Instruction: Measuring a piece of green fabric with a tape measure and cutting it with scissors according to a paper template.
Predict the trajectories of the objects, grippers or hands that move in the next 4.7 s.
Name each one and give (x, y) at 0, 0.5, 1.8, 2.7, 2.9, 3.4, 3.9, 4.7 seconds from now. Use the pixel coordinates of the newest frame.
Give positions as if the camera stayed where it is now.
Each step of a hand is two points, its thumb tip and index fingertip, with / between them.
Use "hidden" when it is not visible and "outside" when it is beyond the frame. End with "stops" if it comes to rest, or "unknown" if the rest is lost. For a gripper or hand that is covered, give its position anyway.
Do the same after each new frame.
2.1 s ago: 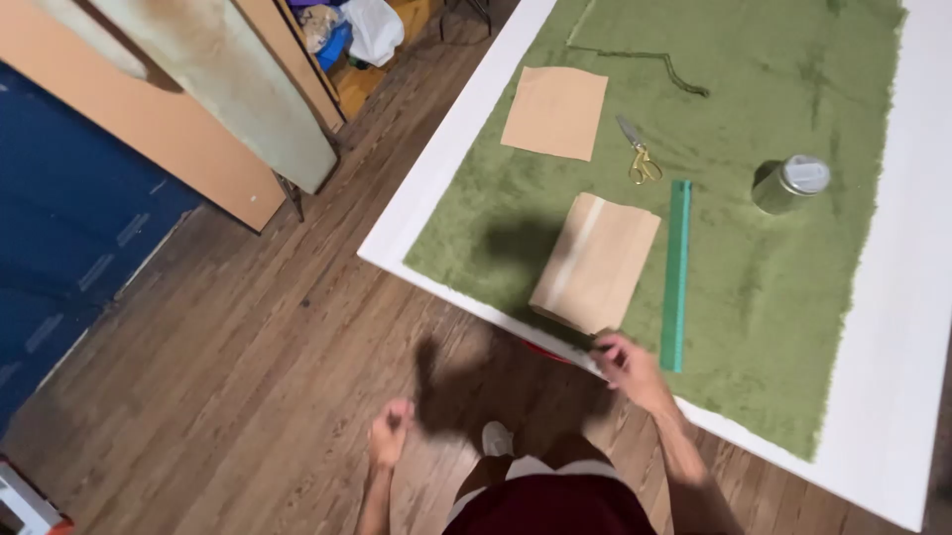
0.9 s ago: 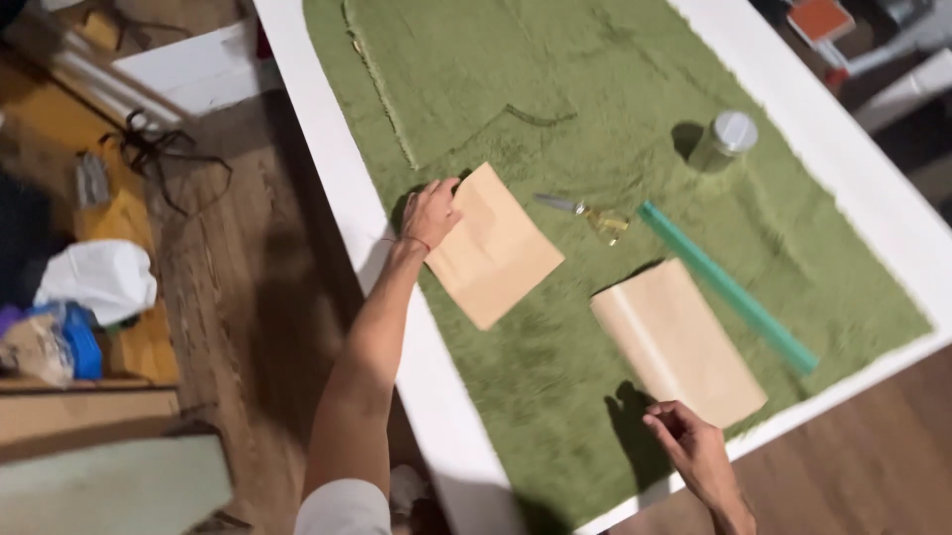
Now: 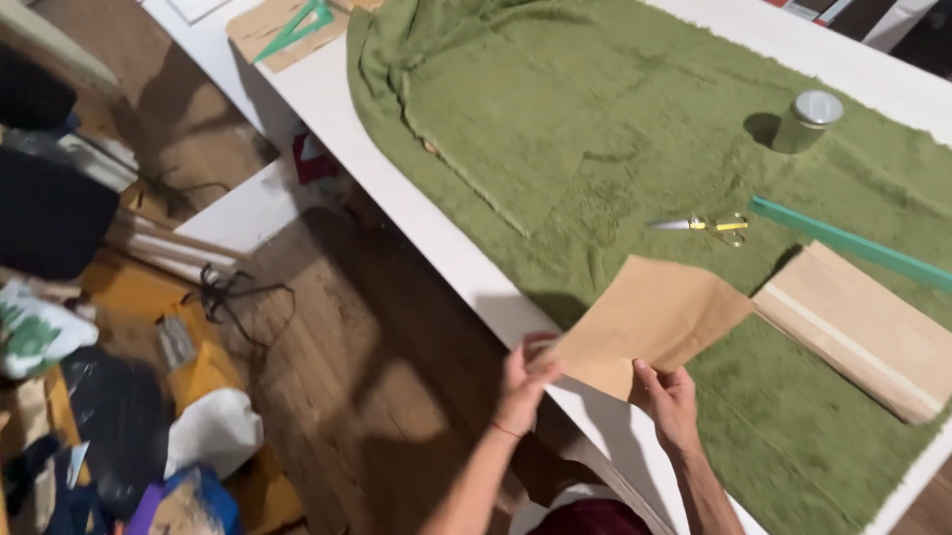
square brown paper template: (649, 322) (438, 206) (434, 142) (436, 121) (436, 122) (429, 121) (428, 119) (446, 109)
left hand: (561, 361)/(553, 338) (413, 220)/(410, 181) (434, 192)/(437, 165) (469, 205)/(486, 166) (469, 206)/(485, 167) (466, 207)/(482, 167) (466, 204)/(482, 164) (472, 203)/(491, 164)
right hand: (641, 362)/(636, 355) (498, 279)/(500, 275) (457, 229)/(481, 220) (459, 236)/(480, 227) (455, 232)/(477, 224) (443, 231)/(471, 222) (444, 229)/(473, 218) (451, 222)/(478, 208)

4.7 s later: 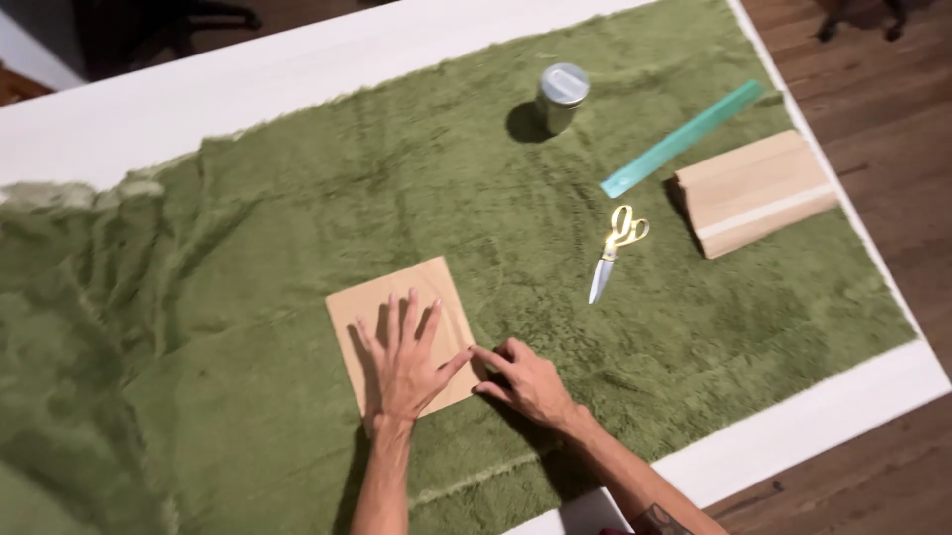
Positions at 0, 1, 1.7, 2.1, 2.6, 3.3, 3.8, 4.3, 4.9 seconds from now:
square brown paper template: (405, 339) (408, 331) (413, 344) (389, 354) (380, 359) (388, 247) stops
left hand: (470, 351)/(433, 299) (462, 370)/(425, 298) (432, 320)/(414, 276) (431, 332)/(405, 284) (425, 335)/(394, 286) (381, 391)/(357, 377) (481, 408)/(473, 398) (481, 386)/(471, 379) (496, 394)/(488, 388)
right hand: (478, 390)/(477, 347) (502, 373)/(508, 328) (415, 465)/(404, 409) (403, 474)/(395, 411) (401, 470)/(390, 412) (518, 361)/(519, 357) (525, 360)/(525, 359) (533, 366)/(532, 361) (572, 377)/(571, 370)

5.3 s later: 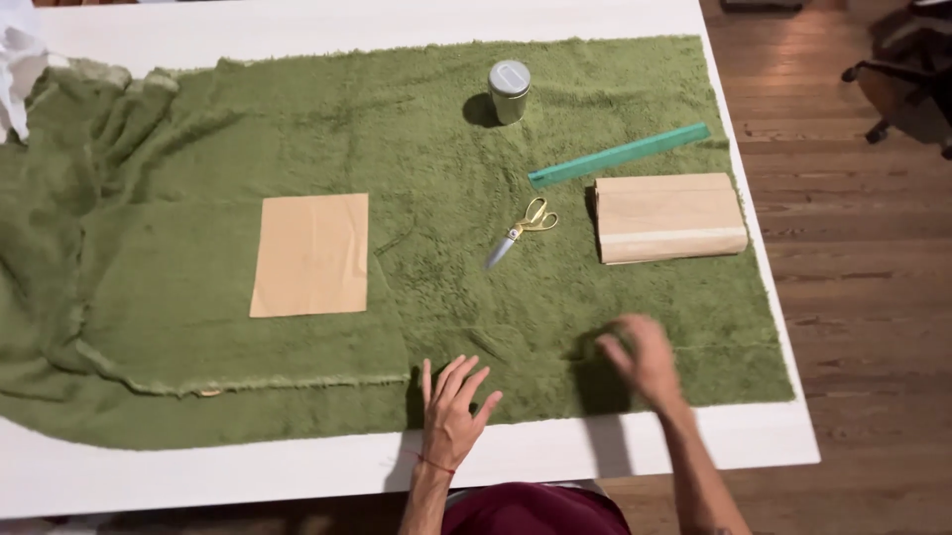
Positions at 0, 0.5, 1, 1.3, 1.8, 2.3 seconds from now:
gold-handled scissors: (518, 230) (518, 230) (518, 230) (518, 230) (518, 230) (540, 207)
left hand: (494, 394)/(482, 371) (521, 392)/(509, 346) (588, 350)/(577, 307) (604, 358)/(594, 308) (614, 343)/(612, 311) (539, 243)/(526, 217)
right hand: (603, 342)/(614, 323) (707, 296)/(750, 280) (691, 188)/(690, 179) (670, 190)/(678, 168) (650, 187)/(658, 165) (587, 240)/(588, 212)

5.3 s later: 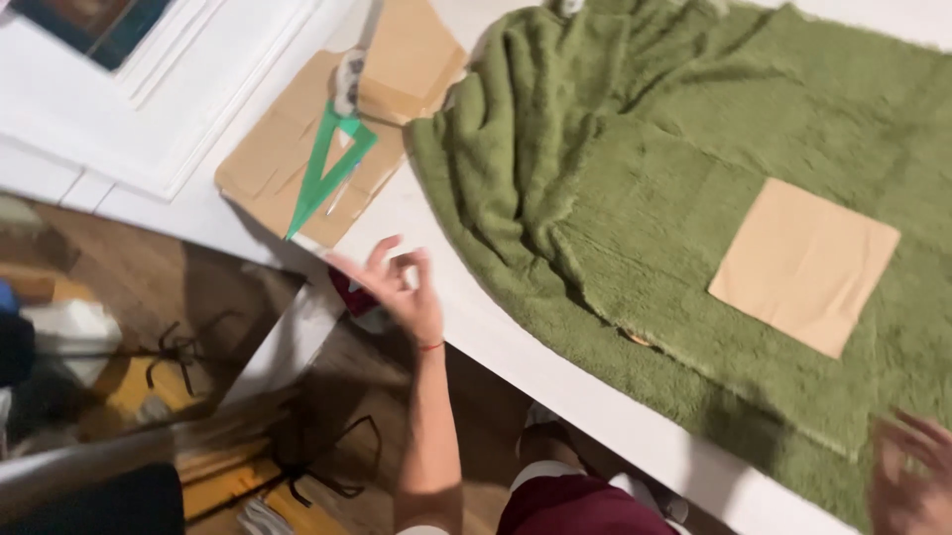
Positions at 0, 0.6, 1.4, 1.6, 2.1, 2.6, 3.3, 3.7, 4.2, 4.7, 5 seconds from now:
left hand: (421, 250)/(326, 250) (822, 462)/(810, 454) outside outside outside outside unknown
right hand: (854, 421)/(877, 416) outside outside outside outside unknown

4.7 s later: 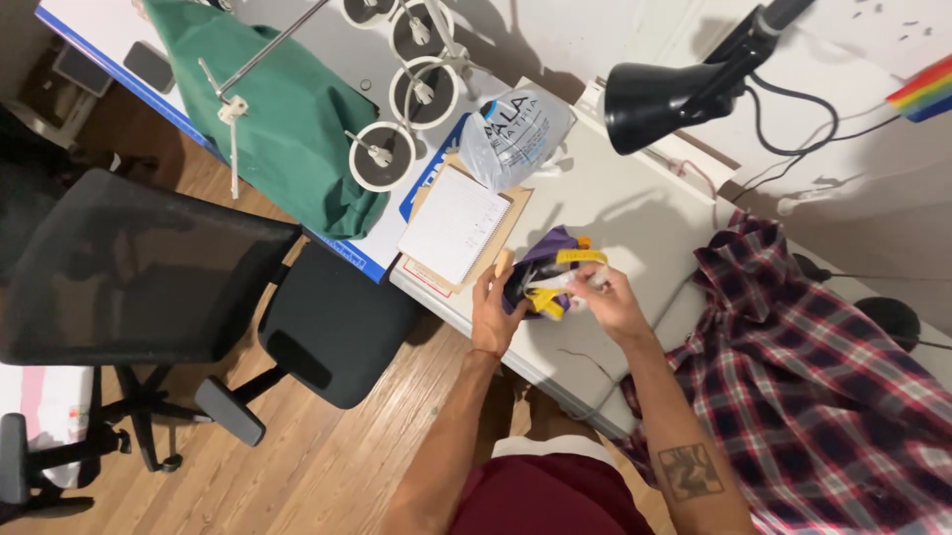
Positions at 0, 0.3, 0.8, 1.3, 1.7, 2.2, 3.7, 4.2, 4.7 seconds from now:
yellow and white tape measure: (562, 282) (598, 273) (691, 334) (596, 446) outside outside outside outside outside
small flat orange tailor's chalk: (503, 262) (529, 266) (538, 287) hidden hidden hidden hidden hidden hidden
left hand: (528, 305)/(509, 267) (534, 301)/(527, 274) (586, 340)/(579, 298) (554, 523)/(541, 433) outside outside outside outside outside
right hand: (575, 280)/(575, 280) (676, 238)/(651, 268) (755, 274)/(749, 313) (616, 354)/(652, 395) outside outside outside outside outside

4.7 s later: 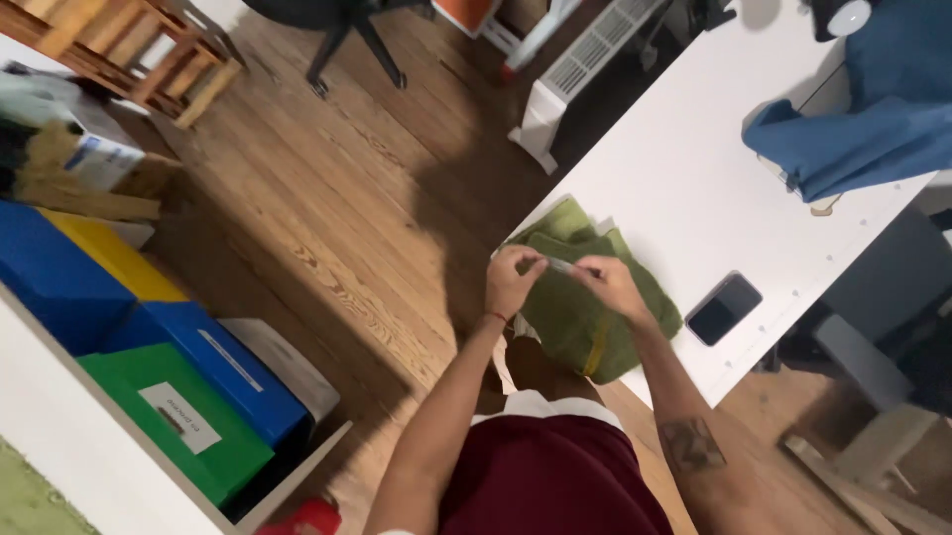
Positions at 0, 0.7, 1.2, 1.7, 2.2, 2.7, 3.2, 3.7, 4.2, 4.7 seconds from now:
yellow and white tape measure: (583, 294) (579, 279) (581, 282) (593, 273) (592, 270) (594, 267) (597, 263) (606, 262) (618, 262) (616, 256)
left hand: (545, 260)/(539, 256) (534, 244)/(532, 228) (534, 244)/(534, 230) (534, 240)/(532, 228) (533, 239)/(535, 230) (573, 295)/(580, 266) (578, 301)/(576, 255) (578, 301)/(574, 253) (592, 297)/(580, 247) (590, 294)/(581, 243)
right hand: (571, 269)/(572, 272) (555, 254)/(561, 257) (554, 253)/(562, 256) (587, 269)/(592, 279) (588, 266)/(597, 271) (586, 262)/(597, 269) (587, 258)/(598, 261) (594, 241)/(598, 245) (605, 254)/(614, 251) (605, 228)/(605, 228)

